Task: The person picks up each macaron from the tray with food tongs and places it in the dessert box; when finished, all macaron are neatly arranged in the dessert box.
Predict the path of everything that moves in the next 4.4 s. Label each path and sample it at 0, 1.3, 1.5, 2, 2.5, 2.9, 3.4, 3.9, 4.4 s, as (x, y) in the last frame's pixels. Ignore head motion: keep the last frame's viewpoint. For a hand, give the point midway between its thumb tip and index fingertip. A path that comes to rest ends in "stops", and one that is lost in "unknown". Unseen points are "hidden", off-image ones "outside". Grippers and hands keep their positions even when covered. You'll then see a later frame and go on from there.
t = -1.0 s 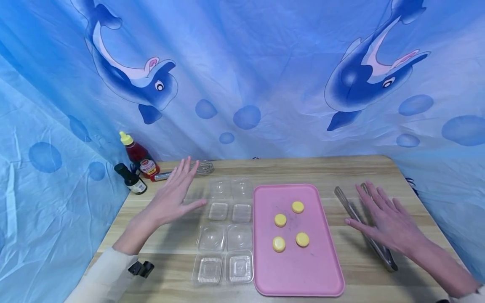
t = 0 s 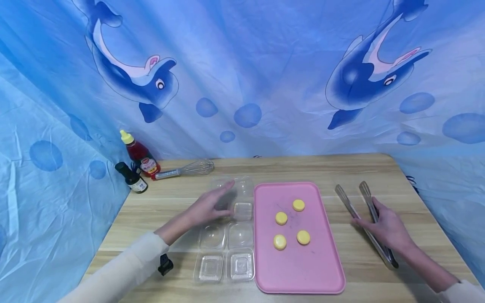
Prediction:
metal food tongs: (371, 222) (360, 212) (351, 207) (334, 214) (331, 214) (331, 214) (331, 210) (308, 200) (282, 206)
yellow macaron: (299, 205) (299, 205) (299, 205) (299, 205) (299, 205) (299, 204) (297, 201) (272, 196) (246, 206)
left hand: (229, 198) (235, 208) (235, 209) unknown
right hand: (364, 209) (354, 209) (346, 207) (327, 216) (323, 215) (322, 215) (320, 209) (291, 203) (268, 207)

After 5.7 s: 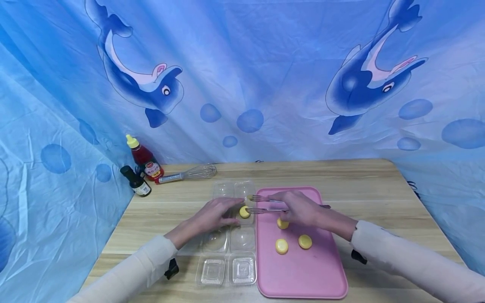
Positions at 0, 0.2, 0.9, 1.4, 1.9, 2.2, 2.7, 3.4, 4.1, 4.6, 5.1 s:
metal food tongs: (286, 206) (290, 205) (314, 215) (324, 224) (323, 226) (323, 226) (323, 225) (311, 216) (276, 209) (258, 209) (252, 208)
yellow macaron: (283, 223) (283, 223) (283, 223) (283, 223) (283, 223) (283, 223) (283, 222) (271, 214) (237, 209) (222, 211) (219, 211)
left hand: (237, 214) (237, 214) (223, 204) (212, 207) (213, 211) stops
right hand: (270, 208) (276, 207) (299, 218) (307, 227) (308, 228) (309, 227) (310, 227) (297, 218) (260, 212) (240, 212) (236, 212)

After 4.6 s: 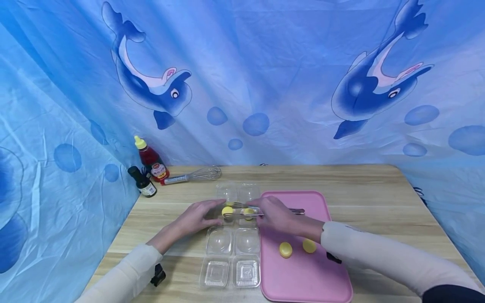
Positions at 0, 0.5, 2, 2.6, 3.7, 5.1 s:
metal food tongs: (263, 211) (257, 210) (271, 208) (309, 224) (356, 249) (356, 246)
left hand: (219, 213) (219, 213) (220, 213) (228, 218) (240, 275) (241, 277)
right hand: (245, 214) (241, 214) (254, 210) (293, 226) (338, 249) (338, 246)

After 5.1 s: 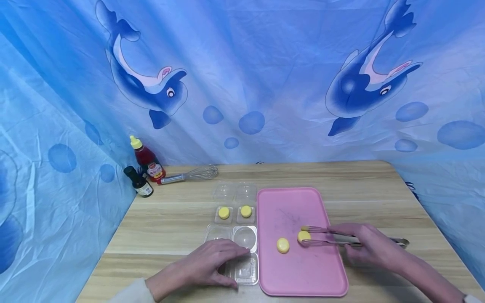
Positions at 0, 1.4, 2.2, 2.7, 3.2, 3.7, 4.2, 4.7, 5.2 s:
metal food tongs: (351, 239) (288, 254) (293, 251) (314, 245) (325, 245) stops
yellow macaron: (304, 237) (247, 266) (241, 269) stops
left hand: (239, 273) (238, 272) (238, 272) (236, 268) (216, 259) (208, 269) stops
right hand: (333, 240) (274, 261) (278, 259) (298, 249) (309, 247) stops

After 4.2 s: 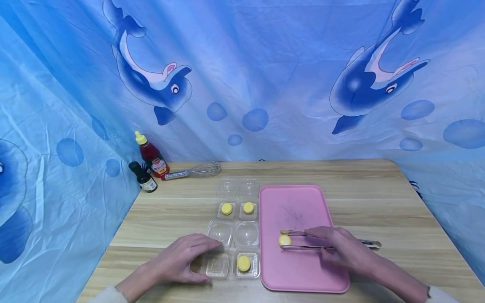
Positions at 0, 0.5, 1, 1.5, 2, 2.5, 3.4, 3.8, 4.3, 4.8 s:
metal food tongs: (327, 242) (327, 241) (324, 241) (305, 240) (283, 242) (259, 252) (259, 244) (293, 219) (349, 208) (362, 212)
yellow macaron: (285, 241) (284, 240) (282, 241) (264, 244) (243, 252) (221, 268) (220, 262) stops
left hand: (211, 266) (211, 265) (212, 265) (212, 265) (212, 265) (211, 265) (211, 266) (212, 266) (210, 250) (209, 234)
right hand: (313, 243) (313, 243) (310, 243) (290, 242) (267, 247) (244, 258) (243, 249) (278, 219) (339, 208) (357, 208)

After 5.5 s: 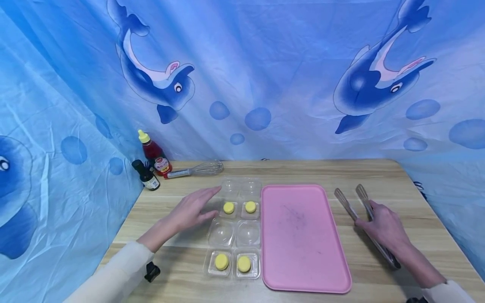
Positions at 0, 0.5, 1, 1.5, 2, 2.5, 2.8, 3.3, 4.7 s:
left hand: (214, 201) (220, 186) (236, 181) (240, 183) (242, 184) (242, 184) (243, 182) (242, 180) (240, 194)
right hand: (363, 213) (349, 200) (279, 186) (258, 185) (255, 183) (254, 185) (253, 181) (256, 180) (254, 196)

